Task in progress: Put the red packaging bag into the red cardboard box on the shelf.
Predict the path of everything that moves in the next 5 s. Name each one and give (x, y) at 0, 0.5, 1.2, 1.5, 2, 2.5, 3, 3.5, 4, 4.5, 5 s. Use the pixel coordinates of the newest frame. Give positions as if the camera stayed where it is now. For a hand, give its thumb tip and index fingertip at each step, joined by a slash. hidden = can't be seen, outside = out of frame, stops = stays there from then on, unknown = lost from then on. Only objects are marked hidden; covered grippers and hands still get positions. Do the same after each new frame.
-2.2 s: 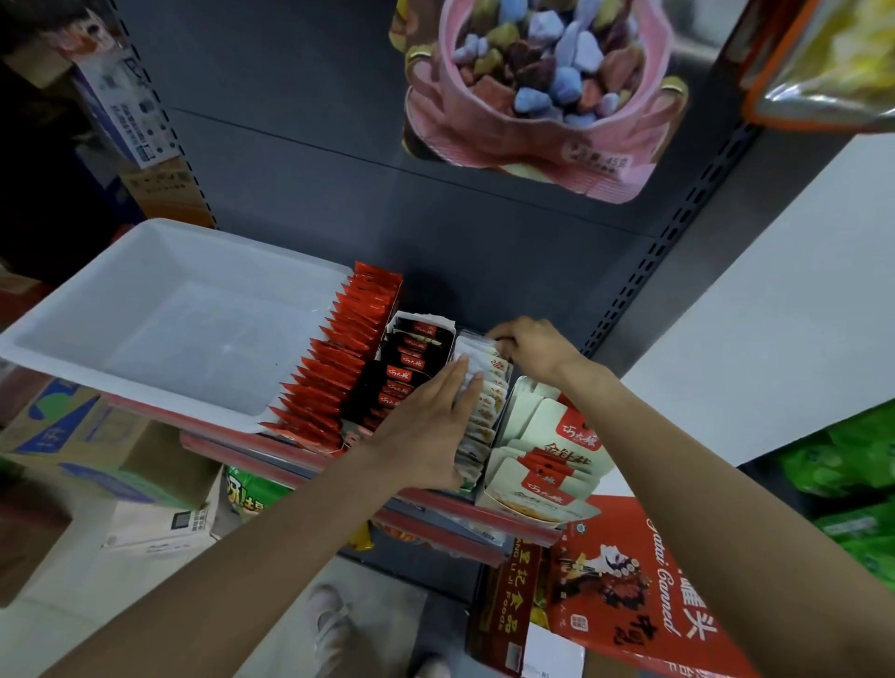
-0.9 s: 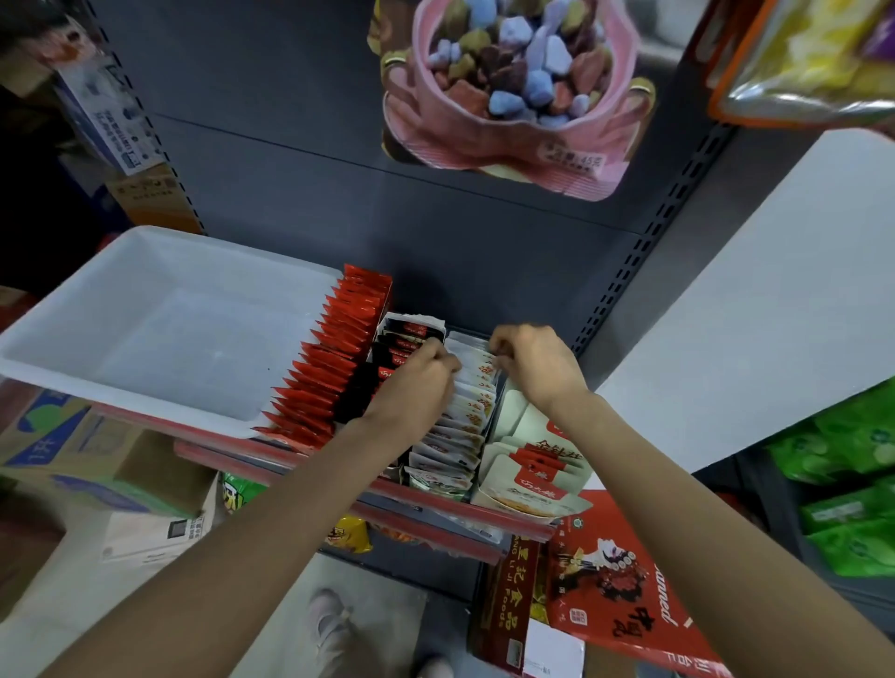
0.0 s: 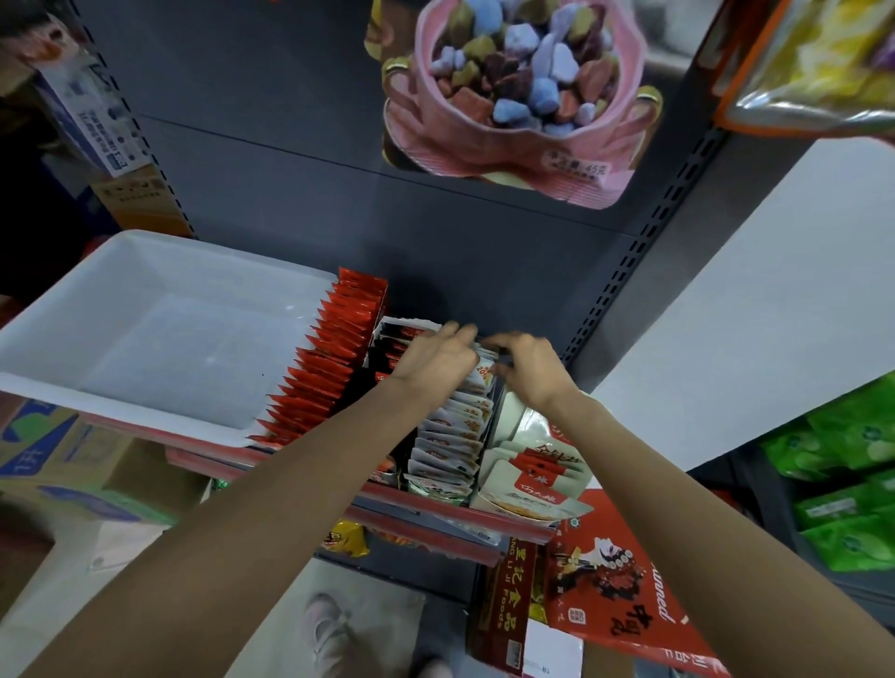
left hand: (446, 363)/(465, 348) (453, 363)/(470, 342) (456, 382)/(475, 354) (456, 388)/(476, 360) (445, 368)/(480, 351) (455, 384)/(473, 342) (449, 373)/(457, 326) (447, 368)/(449, 336) (423, 439)/(448, 380) (433, 503)/(448, 389) (425, 486)/(446, 381)
right hand: (498, 361)/(482, 337) (499, 365)/(490, 363) (515, 363)/(488, 349) (500, 366)/(483, 347) (496, 375)/(480, 352) (501, 368)/(474, 349) (490, 367)/(497, 356) (503, 355)/(494, 329) (501, 421)/(493, 393) (480, 400)/(477, 400) (464, 487)/(458, 481)

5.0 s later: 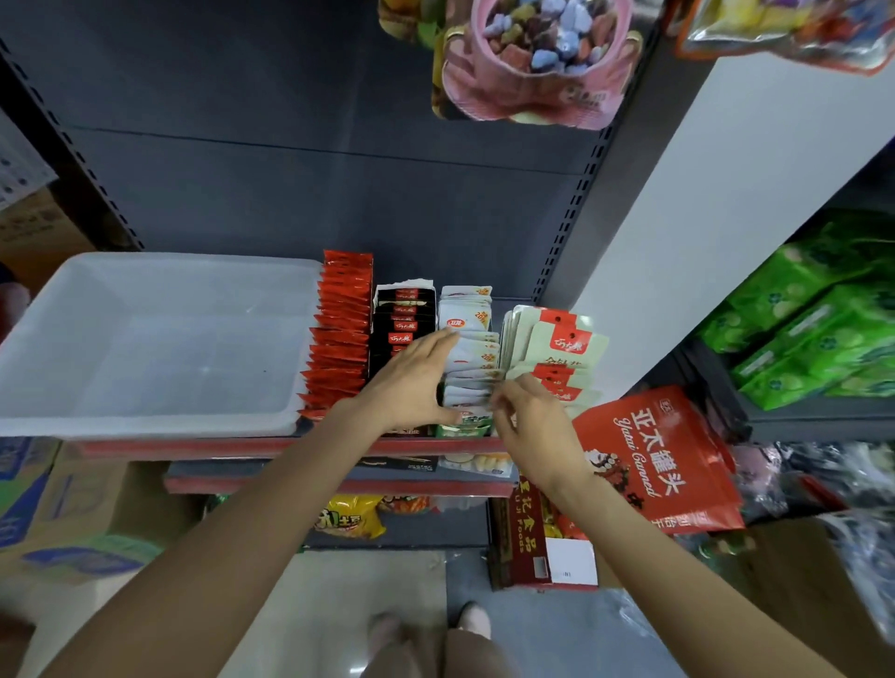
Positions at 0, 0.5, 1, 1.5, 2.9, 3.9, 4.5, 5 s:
left hand: (464, 415)/(459, 325) (464, 401)/(464, 336) (464, 413)/(487, 336) (452, 424)/(479, 343) (450, 359)/(455, 305) (464, 348)/(466, 341) (467, 351)/(448, 294) (469, 369)/(466, 337)
right hand: (502, 402)/(494, 401) (486, 455)/(472, 412) (491, 461)/(470, 419) (496, 456)/(469, 418) (513, 351)/(498, 308) (491, 313)/(484, 290) (472, 323)/(457, 314) (478, 323)/(471, 305)

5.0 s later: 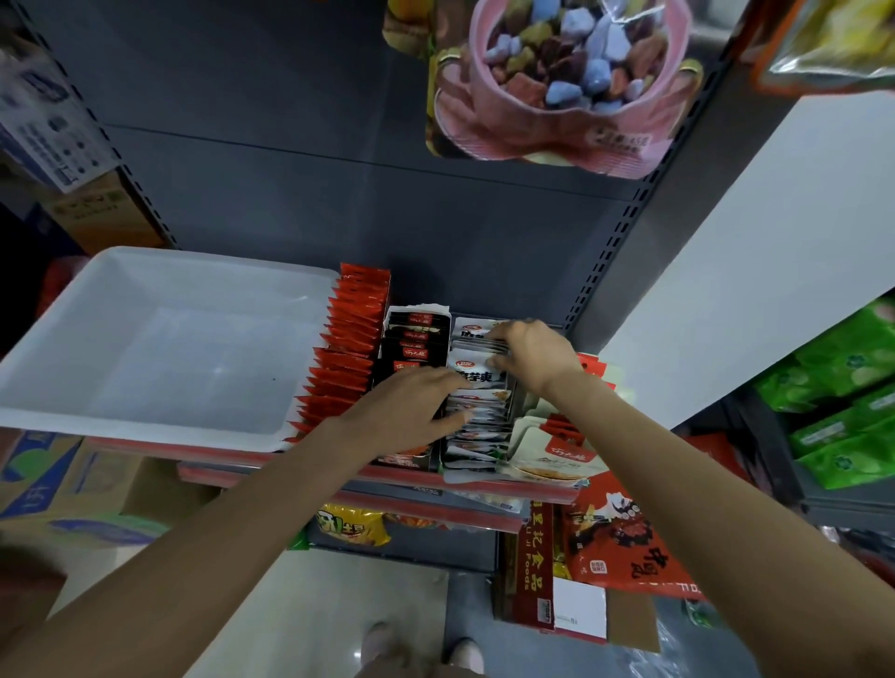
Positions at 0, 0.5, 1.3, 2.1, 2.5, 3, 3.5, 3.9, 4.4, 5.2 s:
left hand: (473, 413)/(475, 374) (470, 410)/(475, 372) (474, 411)/(478, 367) (473, 403)/(462, 370) (469, 409)/(466, 380) (468, 408)/(476, 390) (467, 409)/(474, 392) (468, 409)/(474, 390) (473, 392)/(473, 355) (516, 475)/(491, 355)
right hand: (492, 357)/(488, 335) (498, 356)/(489, 358) (512, 358)/(491, 340) (502, 359)/(488, 363) (510, 352)/(491, 345) (485, 375)/(481, 363) (487, 370)/(479, 359) (491, 360)/(492, 354) (490, 348)/(492, 353) (516, 353)/(490, 311)

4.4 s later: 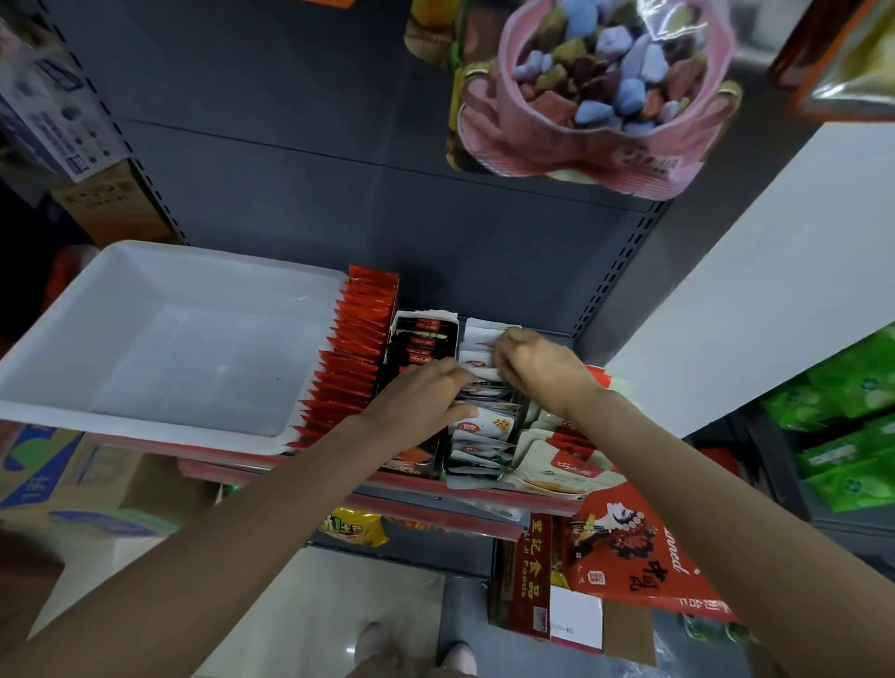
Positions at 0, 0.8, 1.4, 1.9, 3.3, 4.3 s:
bunch of pale green snack packets with red labels: (569, 436) (569, 436) (569, 436) (569, 436) (590, 440) (579, 436)
left hand: (481, 403)/(482, 365) (523, 491)/(501, 366) (487, 485)/(493, 363) (520, 468)/(527, 366) (582, 457)/(579, 417) (579, 457)/(579, 417)
right hand: (500, 358)/(501, 363) (525, 364)/(500, 320) (522, 368)/(499, 335) (578, 372)/(585, 338) (621, 406)/(595, 383) (591, 395)/(592, 376)

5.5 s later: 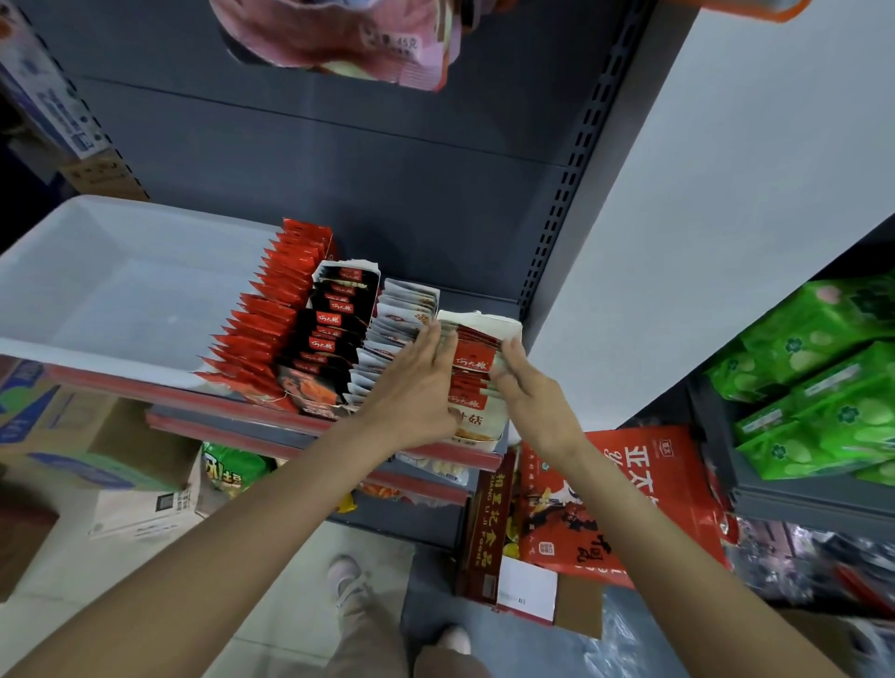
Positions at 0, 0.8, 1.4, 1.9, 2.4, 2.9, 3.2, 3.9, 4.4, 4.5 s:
left hand: (459, 405)/(451, 318) (444, 422)/(471, 343) (403, 435)/(454, 379) (458, 422)/(478, 371) (455, 428)/(475, 381) (464, 418)/(511, 385) (465, 418)/(501, 394) (479, 433)/(502, 391) (479, 434)/(503, 380) (478, 430)/(504, 381)
right hand: (494, 361)/(485, 332) (499, 425)/(511, 341) (501, 382)/(494, 370) (517, 426)/(517, 405) (489, 439)/(486, 401) (499, 441)/(497, 402) (495, 441)/(490, 408) (492, 438)/(496, 402) stops

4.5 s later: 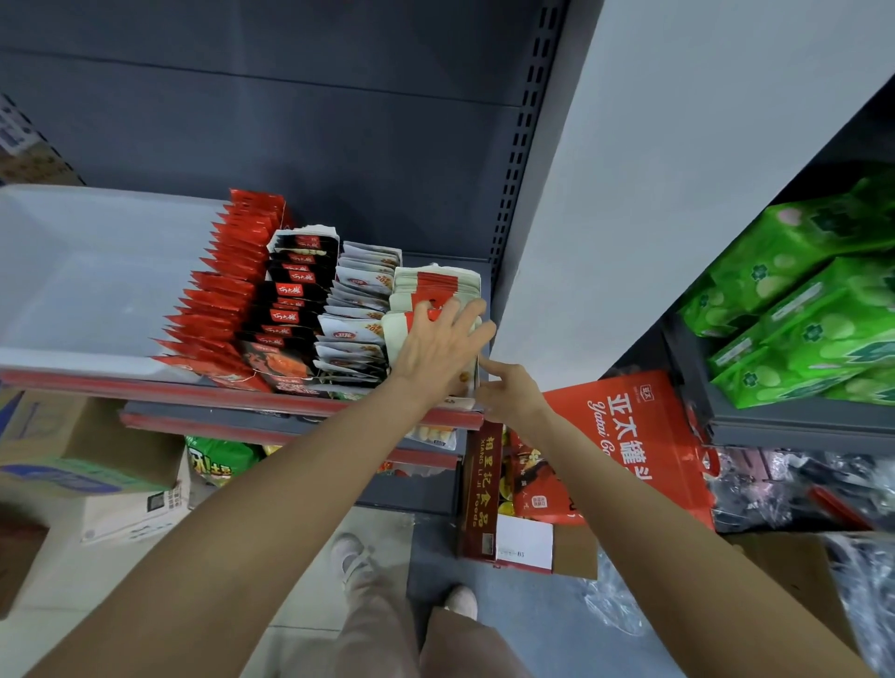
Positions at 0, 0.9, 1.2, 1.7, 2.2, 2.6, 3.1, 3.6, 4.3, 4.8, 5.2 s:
left hand: (455, 388)/(476, 336) (429, 366)/(486, 297) (431, 369)/(484, 303) (425, 363)/(485, 301) (438, 373)/(466, 278) (437, 370)/(429, 274) (439, 323)/(426, 250) (439, 313)/(432, 265) (435, 295)/(441, 252) (400, 344)/(385, 259) (378, 349)/(382, 248)
right hand: (475, 390)/(474, 356) (463, 411)/(450, 390) (458, 420)/(449, 393) (468, 415)/(470, 404) (483, 383)/(483, 386) (446, 385)/(470, 325) (441, 381)/(469, 309) (446, 287)/(467, 272) (464, 287)/(456, 282) (422, 284)/(436, 242) (409, 309)/(420, 264)

